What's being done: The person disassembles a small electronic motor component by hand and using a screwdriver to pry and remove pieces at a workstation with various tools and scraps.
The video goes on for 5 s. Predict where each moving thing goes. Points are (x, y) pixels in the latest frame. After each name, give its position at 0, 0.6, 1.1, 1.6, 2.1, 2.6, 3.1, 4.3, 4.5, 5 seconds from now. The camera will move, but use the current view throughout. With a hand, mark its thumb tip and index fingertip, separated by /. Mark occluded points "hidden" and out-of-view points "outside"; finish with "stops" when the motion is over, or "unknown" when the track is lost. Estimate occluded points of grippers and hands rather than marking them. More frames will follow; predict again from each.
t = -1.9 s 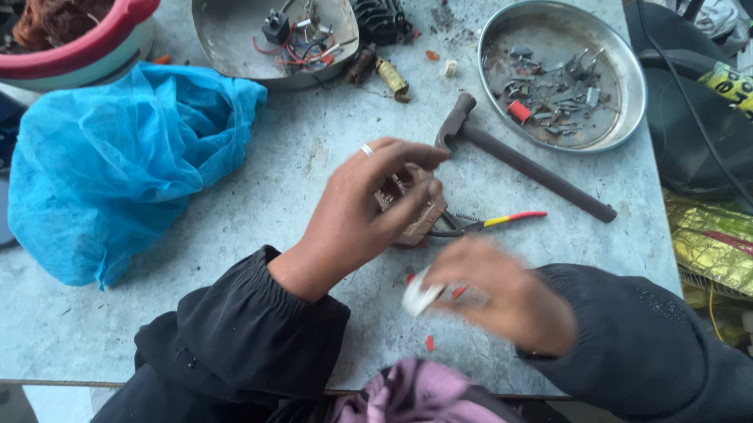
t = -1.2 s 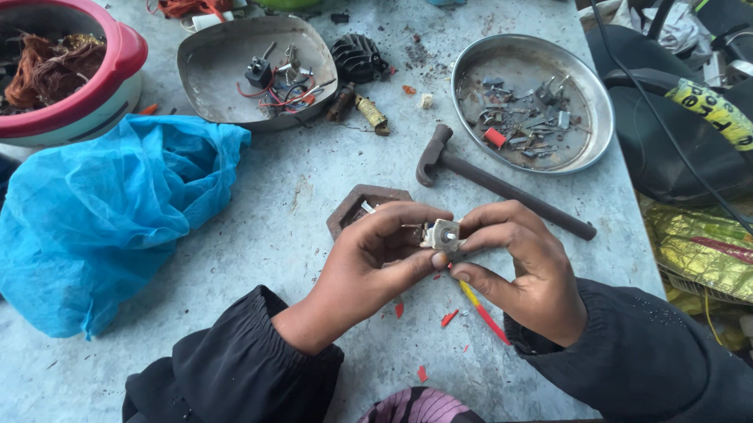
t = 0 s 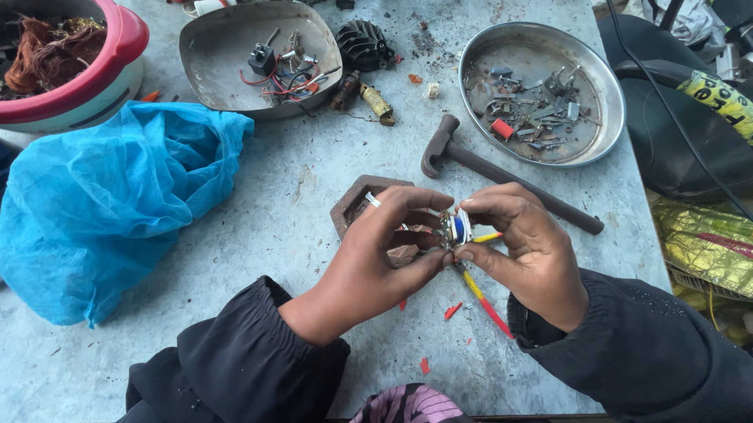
small white and blue motor component: (458, 228) (449, 235) (436, 227) (398, 185) (378, 188) (385, 198) (392, 210) (436, 209) (434, 212) (423, 206)
pliers with red and yellow handles: (462, 266) (462, 266) (462, 266) (462, 266) (495, 243) (476, 255) (469, 238) (480, 221) (475, 222) (464, 214)
left hand: (447, 261)/(449, 203) (443, 257)/(434, 220) (438, 246)/(434, 199) (395, 197)/(402, 164) (374, 193)/(379, 159) (466, 253)/(470, 230) (399, 218)/(398, 171) (444, 227)/(428, 195) (447, 229)/(429, 195) (438, 223)/(418, 197)
right hand: (467, 252)/(469, 207) (457, 259)/(462, 214) (480, 256)/(473, 208) (508, 322)/(488, 238) (513, 293)/(517, 223) (475, 259)/(474, 194) (466, 307)/(473, 214) (486, 266)/(508, 203) (486, 263)/(504, 207) (481, 241)/(493, 198)

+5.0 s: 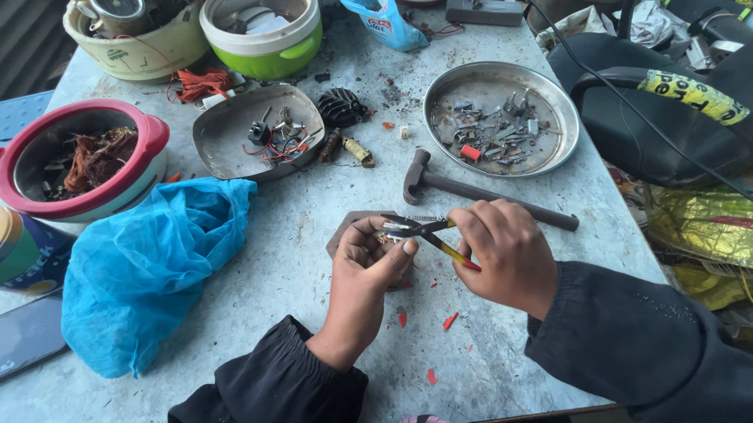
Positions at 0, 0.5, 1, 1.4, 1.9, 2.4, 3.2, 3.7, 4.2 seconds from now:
small white and blue motor component: (394, 231) (392, 231) (394, 231) (400, 231) (392, 225) (396, 226) (404, 239) (406, 246) (409, 248)
pliers with red and yellow handles: (427, 231) (425, 230) (426, 232) (434, 239) (436, 242) (441, 242) (441, 254) (439, 253) (433, 249)
left hand: (408, 244)/(391, 224) (403, 241)/(389, 223) (403, 241)/(390, 222) (400, 243)/(395, 222) (388, 239)/(392, 210) (397, 244)/(390, 211) (403, 260)/(394, 234) (417, 268)/(395, 250) (423, 270)/(395, 252)
right hand: (457, 255)/(454, 214) (450, 255)/(444, 208) (447, 260)/(449, 215) (446, 284)/(439, 224) (452, 282)/(449, 223) (455, 271)/(452, 229) (444, 289)/(444, 240) (441, 279)/(440, 242) (439, 274)/(441, 235)

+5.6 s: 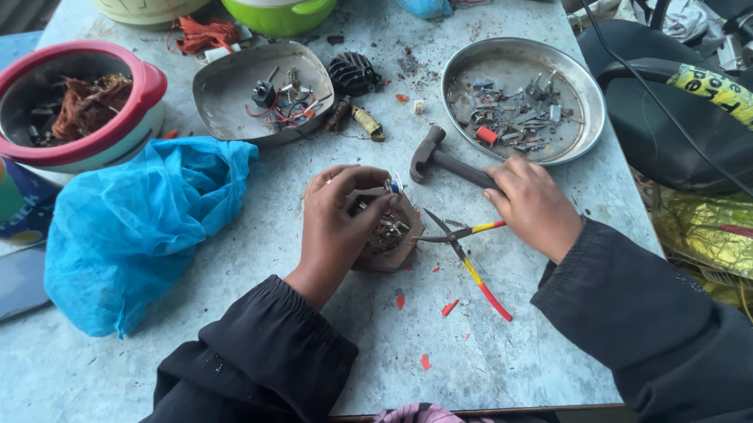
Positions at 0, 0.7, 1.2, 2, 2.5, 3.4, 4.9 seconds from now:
small white and blue motor component: (394, 186) (397, 191) (397, 195) (394, 184) (393, 194) (390, 198) (388, 214)
dark metal hammer: (485, 180) (520, 168) (481, 192) (484, 199) (502, 200) stops
crumpled blue bag: (141, 223) (141, 223) (141, 223) (141, 223) (141, 223) (141, 223) (162, 245)
left hand: (392, 201)/(384, 182) (394, 209)/(386, 164) (394, 206)/(386, 157) (391, 199)/(384, 171) (383, 205)/(384, 167) (393, 209)/(365, 182) (165, 219)/(139, 209)
right hand: (486, 196)/(490, 171) (512, 221)/(519, 168) (497, 231)/(487, 173) (490, 225)/(479, 171) (499, 217)/(489, 182) (471, 235)/(461, 200) (472, 234)/(468, 200)

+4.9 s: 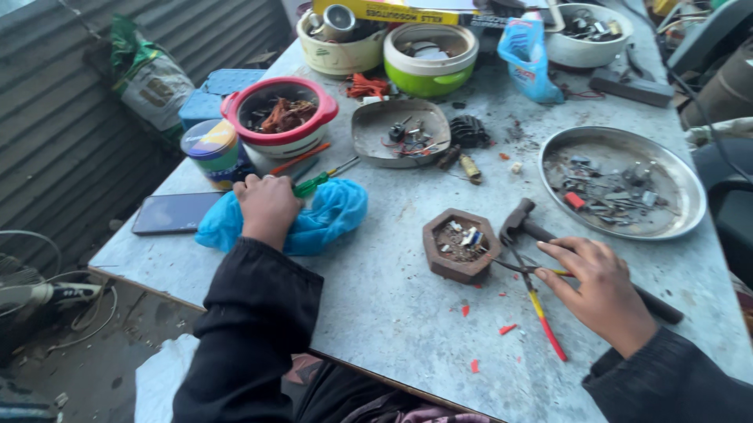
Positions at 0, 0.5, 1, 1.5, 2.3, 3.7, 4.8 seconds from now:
dark metal hammer: (571, 253) (571, 253) (571, 253) (571, 253) (571, 253) (566, 252) (547, 186)
green-handled screwdriver: (313, 183) (317, 115) (481, 180) (491, 194) (491, 193) (478, 185) (475, 192)
crumpled blue bag: (288, 220) (259, 245) stops
left hand: (297, 201)/(283, 190) (307, 121)/(292, 111) (483, 195)/(485, 159) (497, 214)/(495, 173) (497, 214)/(494, 172) (480, 205)/(486, 165) (471, 210)/(479, 191)
right hand: (539, 275)/(541, 245) (534, 275)/(535, 245) (559, 256)/(560, 225) (555, 259)/(555, 229) (555, 259)/(559, 231) (558, 259)/(562, 236) (577, 226)/(573, 179)

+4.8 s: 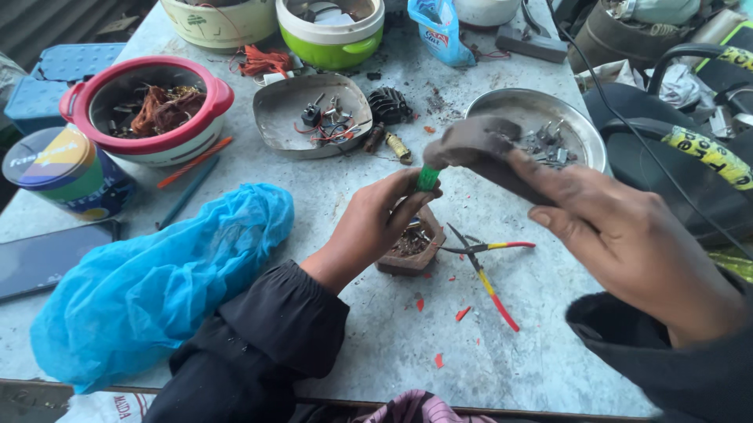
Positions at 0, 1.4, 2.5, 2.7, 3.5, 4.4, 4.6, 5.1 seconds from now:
dark metal hammer: (512, 170) hidden (462, 188) (469, 196) (463, 185) stops
green-handled screwdriver: (428, 179) (434, 175) (389, 160) (388, 167) (419, 186) (413, 196) (416, 208) (417, 218)
left hand: (427, 199)/(432, 176) (426, 201)/(426, 180) (391, 187)/(387, 168) (396, 192)/(387, 168) (400, 203)/(404, 177) (427, 218)/(413, 187) (435, 231)/(420, 198) (422, 232)/(423, 212)
right hand: (550, 213)/(541, 162) (518, 241)/(505, 183) (472, 209)/(456, 174) (461, 205)/(447, 172) (442, 228)/(443, 192) (448, 228)/(448, 201) (448, 234)/(449, 212) (451, 232)/(451, 228)

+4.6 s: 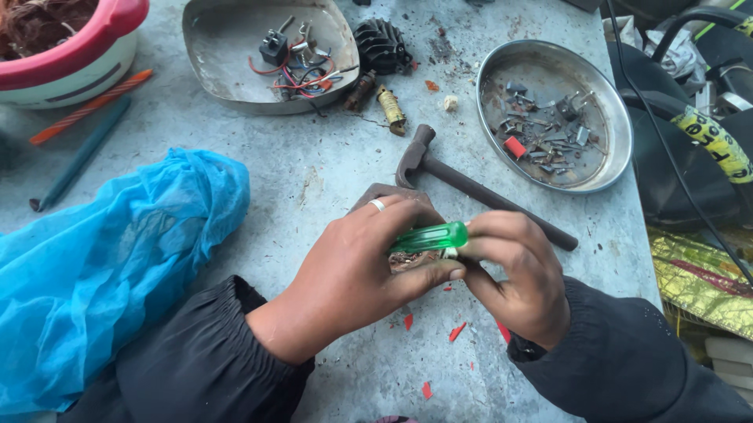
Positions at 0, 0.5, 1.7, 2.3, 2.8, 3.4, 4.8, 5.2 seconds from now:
small white and blue motor component: (452, 250) (465, 251) (468, 244) (464, 244) (460, 244) (456, 229) (458, 241) (460, 245)
green-handled screwdriver: (428, 239) (428, 253) (427, 247) (422, 245) (422, 238) (416, 239) (423, 262) (414, 261)
left hand: (455, 276)/(435, 223) (435, 275)/(437, 245) (451, 268)/(452, 219) (453, 271)/(441, 228) (446, 255)/(446, 236) (442, 257)/(443, 223) (423, 284)/(446, 234) (421, 282)/(444, 240)
right hand: (457, 262)/(469, 242) (462, 262)/(472, 268) (468, 257)/(473, 230) (457, 259)/(455, 234) (465, 252)/(463, 225) (457, 246)/(464, 235) (469, 252)/(457, 223) (474, 253)/(460, 227)

